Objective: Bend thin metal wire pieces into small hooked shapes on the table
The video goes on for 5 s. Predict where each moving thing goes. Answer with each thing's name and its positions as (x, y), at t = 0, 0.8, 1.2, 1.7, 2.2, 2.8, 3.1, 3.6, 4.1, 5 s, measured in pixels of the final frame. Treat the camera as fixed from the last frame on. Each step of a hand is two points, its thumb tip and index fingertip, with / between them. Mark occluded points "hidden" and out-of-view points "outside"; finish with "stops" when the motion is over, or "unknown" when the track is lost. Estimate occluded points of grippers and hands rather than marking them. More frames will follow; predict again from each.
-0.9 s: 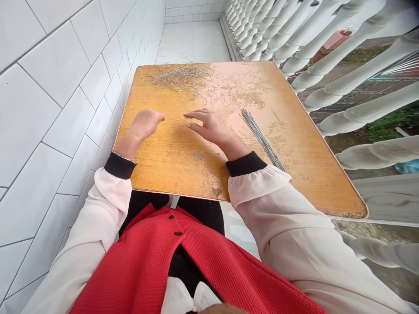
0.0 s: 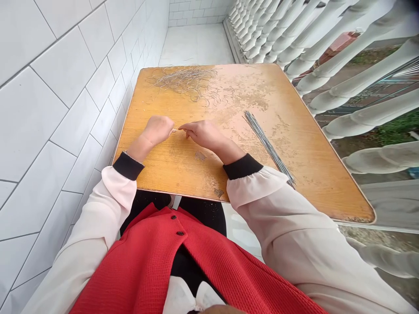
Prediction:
thin metal wire piece: (176, 131) (180, 113) (180, 113) (181, 117) (180, 117) (179, 117) (181, 117) (178, 127) (172, 145) (164, 142)
left hand: (173, 130)/(167, 129) (153, 117)/(161, 121) (156, 115)/(162, 120) (163, 116)/(167, 122) (168, 116)/(171, 120) (170, 113)/(172, 118) (172, 112)/(175, 102) (184, 113)/(181, 117) (181, 113)/(178, 118) (188, 115)/(183, 119)
right hand: (188, 129)/(179, 129) (196, 118)/(191, 121) (194, 117)/(193, 119) (190, 117)/(187, 124) (185, 120)/(181, 125) (182, 117)/(181, 124) (183, 116)/(182, 122) (180, 116)/(181, 124) (189, 113)/(187, 113) (191, 111)/(186, 115)

